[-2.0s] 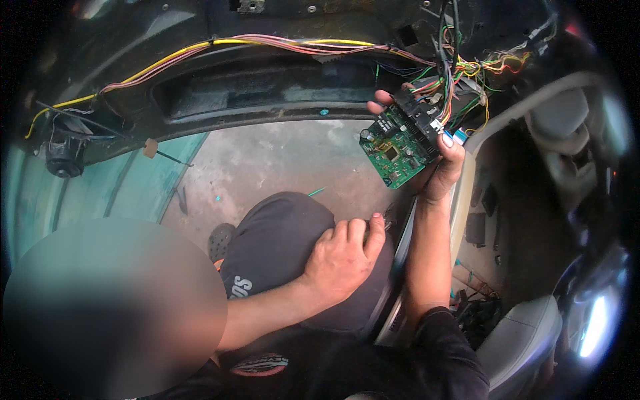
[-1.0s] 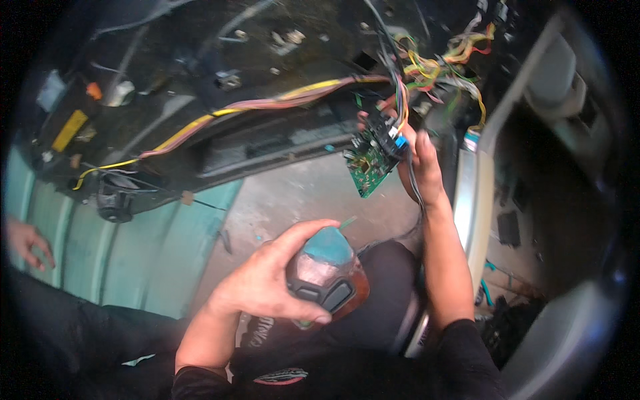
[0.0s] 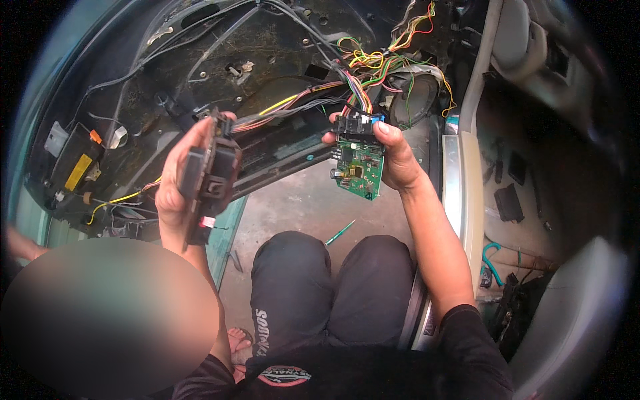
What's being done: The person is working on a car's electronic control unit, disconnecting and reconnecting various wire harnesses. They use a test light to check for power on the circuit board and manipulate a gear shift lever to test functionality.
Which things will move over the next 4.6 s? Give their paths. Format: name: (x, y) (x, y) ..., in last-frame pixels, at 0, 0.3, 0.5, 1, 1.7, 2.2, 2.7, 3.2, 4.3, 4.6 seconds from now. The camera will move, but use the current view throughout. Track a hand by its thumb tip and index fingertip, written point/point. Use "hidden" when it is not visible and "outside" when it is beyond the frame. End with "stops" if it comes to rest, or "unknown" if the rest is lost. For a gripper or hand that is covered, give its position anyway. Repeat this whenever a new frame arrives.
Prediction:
green circuit board with black connector: (359, 157) (337, 156) (340, 158) (352, 157) (369, 154) (373, 150) (379, 152) (376, 154) (373, 157) (370, 158)
wood-trim seat switch panel: (210, 178) (201, 153) (204, 155) (225, 130) (238, 130) (216, 138) (205, 180) stops
left hand: (174, 196)/(227, 115) (159, 159)/(225, 95) (161, 154)/(219, 97) (182, 116)/(245, 93) (192, 105)/(255, 93) (199, 138)/(213, 96) (330, 164)/(323, 162) (361, 159)/(348, 161) (356, 152)/(356, 147) (347, 179)/(342, 173)
right hand: (377, 123)/(337, 116) (342, 138)/(351, 99) (335, 140)/(359, 100) (363, 121)/(350, 108) (390, 104)/(353, 97) (405, 95)/(353, 101) (404, 96)/(353, 100) (393, 99)/(349, 104) (389, 104)/(347, 110) (387, 103)/(346, 109)

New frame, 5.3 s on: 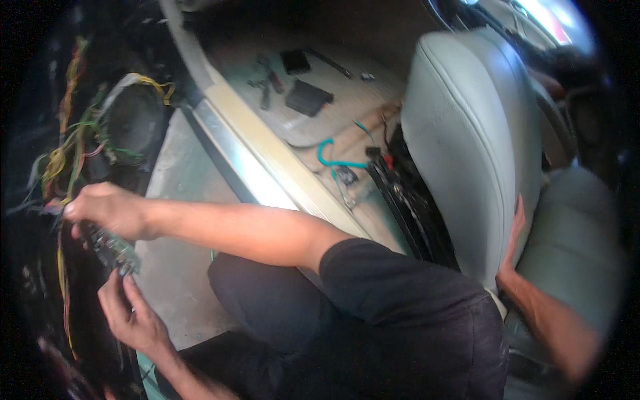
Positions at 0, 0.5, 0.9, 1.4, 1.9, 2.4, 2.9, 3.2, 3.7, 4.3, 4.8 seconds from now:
green circuit board with black connector: (110, 248) (111, 264) (119, 273) (121, 269) (122, 264) (123, 259) (130, 261) (129, 263) (127, 262) (132, 260) (130, 258)
left hand: (124, 278)/(115, 268) (129, 286)/(125, 281) (128, 293)/(119, 283) (115, 326)/(98, 322) (119, 356)/(104, 346) (145, 290)/(132, 284) (149, 286)/(144, 286) (149, 286)/(144, 287) (139, 299)/(126, 293) (129, 268)/(125, 272) (126, 266)/(124, 272)
right hand: (69, 207)/(75, 228) (74, 234)/(80, 244) (77, 245)/(84, 247) unknown

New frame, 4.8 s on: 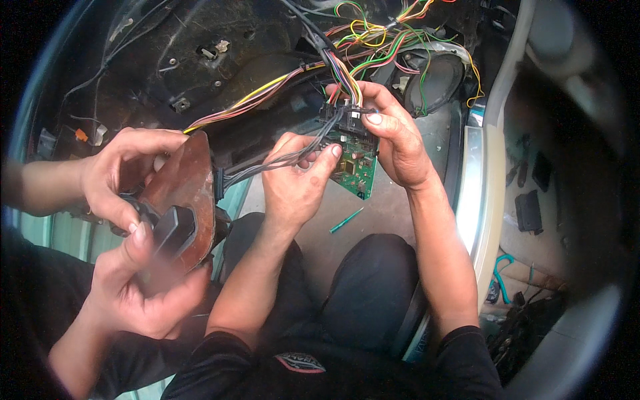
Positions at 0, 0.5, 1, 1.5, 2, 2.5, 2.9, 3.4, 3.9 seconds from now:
green circuit board with black connector: (354, 152) (370, 151) (378, 152) (379, 151) (374, 148) (345, 174) (334, 170) stops
left hand: (338, 149)/(325, 147) (344, 132)/(339, 103) (352, 125)/(347, 100) (335, 160)/(357, 142) (334, 161)/(353, 143) (318, 188)/(309, 149) (300, 164)/(317, 149) (265, 143)/(294, 101) (290, 141)/(295, 110)
right hand: (372, 113)/(345, 85) (387, 102)/(363, 90) (405, 93)/(377, 92) (401, 92)/(368, 85) (378, 96)/(359, 92) (314, 138)/(343, 104) (335, 112)/(332, 106) (338, 115)/(337, 106) (345, 137)/(338, 110)

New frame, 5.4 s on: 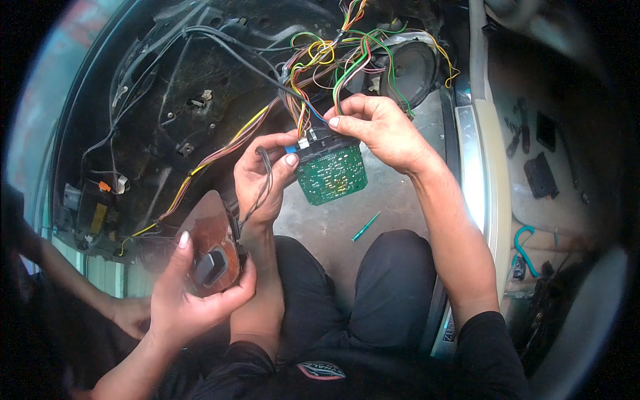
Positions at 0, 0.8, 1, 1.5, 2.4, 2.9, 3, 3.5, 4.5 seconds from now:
green circuit board with black connector: (329, 168) (321, 169) (317, 166) (315, 159) (314, 163) (320, 168) (319, 171) (327, 174) (328, 175)
left hand: (297, 158)/(293, 137) (315, 117)/(311, 110) (312, 115)/(311, 107) (305, 119)/(305, 109) (306, 119)/(305, 113) (310, 130)/(310, 120) (306, 133)/(305, 121) (295, 156)/(289, 129) (293, 174)/(291, 138)
right hand: (331, 122)/(327, 121) (331, 129)/(324, 121) (346, 132)/(333, 119) (331, 125)/(327, 109) (325, 128)/(322, 110) (327, 132)/(320, 119) (325, 130)/(321, 123) (329, 129)/(322, 117) (324, 124)/(316, 119)

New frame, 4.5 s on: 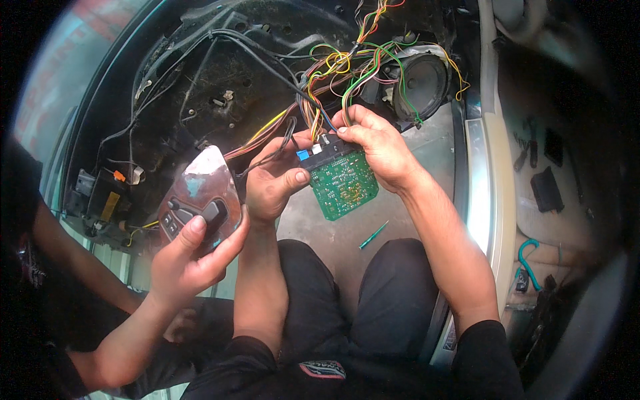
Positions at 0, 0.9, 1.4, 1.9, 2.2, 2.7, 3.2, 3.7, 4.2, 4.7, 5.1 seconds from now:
green circuit board with black connector: (340, 179) (337, 178) (330, 177) (333, 173) (333, 176) (334, 177) (339, 176) (345, 185) (363, 166) (368, 162) (376, 162)
left hand: (307, 176)/(307, 141) (305, 170)/(302, 142) (288, 160)/(296, 135) (292, 160)/(299, 134) (294, 161)/(299, 136) (298, 162)/(297, 136) (301, 152)/(301, 133) (342, 141)/(335, 119) (318, 165)/(306, 152) (353, 168)/(340, 153) (357, 200)/(347, 182)
right hand: (339, 130)/(331, 125) (336, 134)/(329, 125) (357, 133)/(333, 117) (366, 145)/(355, 124) (364, 167)/(347, 126) (362, 152)/(346, 131) (358, 137)/(344, 127) (330, 162)/(331, 114) (359, 129)/(331, 116) (372, 111)/(334, 115) (382, 106)/(339, 114)

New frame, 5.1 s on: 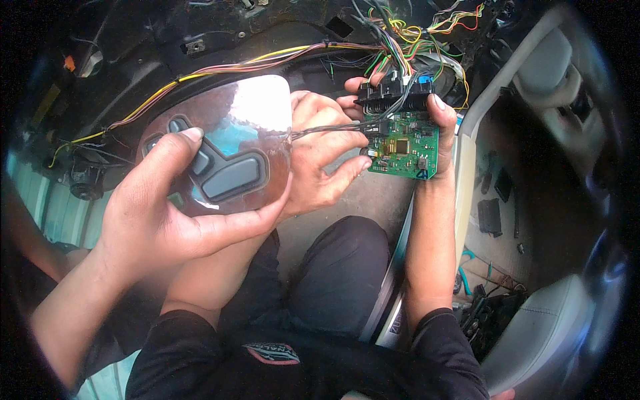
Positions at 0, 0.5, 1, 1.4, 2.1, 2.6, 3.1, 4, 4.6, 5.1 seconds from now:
green circuit board with black connector: (400, 134) (401, 130) (393, 128) (399, 115) (402, 113) (392, 114) (385, 116) (375, 120) stops
left hand: (359, 165)/(360, 142) (350, 159)/(357, 139) (350, 171)/(344, 135) (344, 153)/(346, 139) (354, 139)/(356, 128) (356, 151)/(353, 131) (357, 154)/(350, 136) (341, 156)/(341, 150) stops
right hand: (434, 87)/(371, 70) (437, 81)/(372, 70) (435, 83)/(363, 65) (441, 60)/(373, 69) (441, 62)/(375, 69) (434, 61)/(374, 70) (424, 60)/(370, 68) (413, 63)/(361, 71) stops

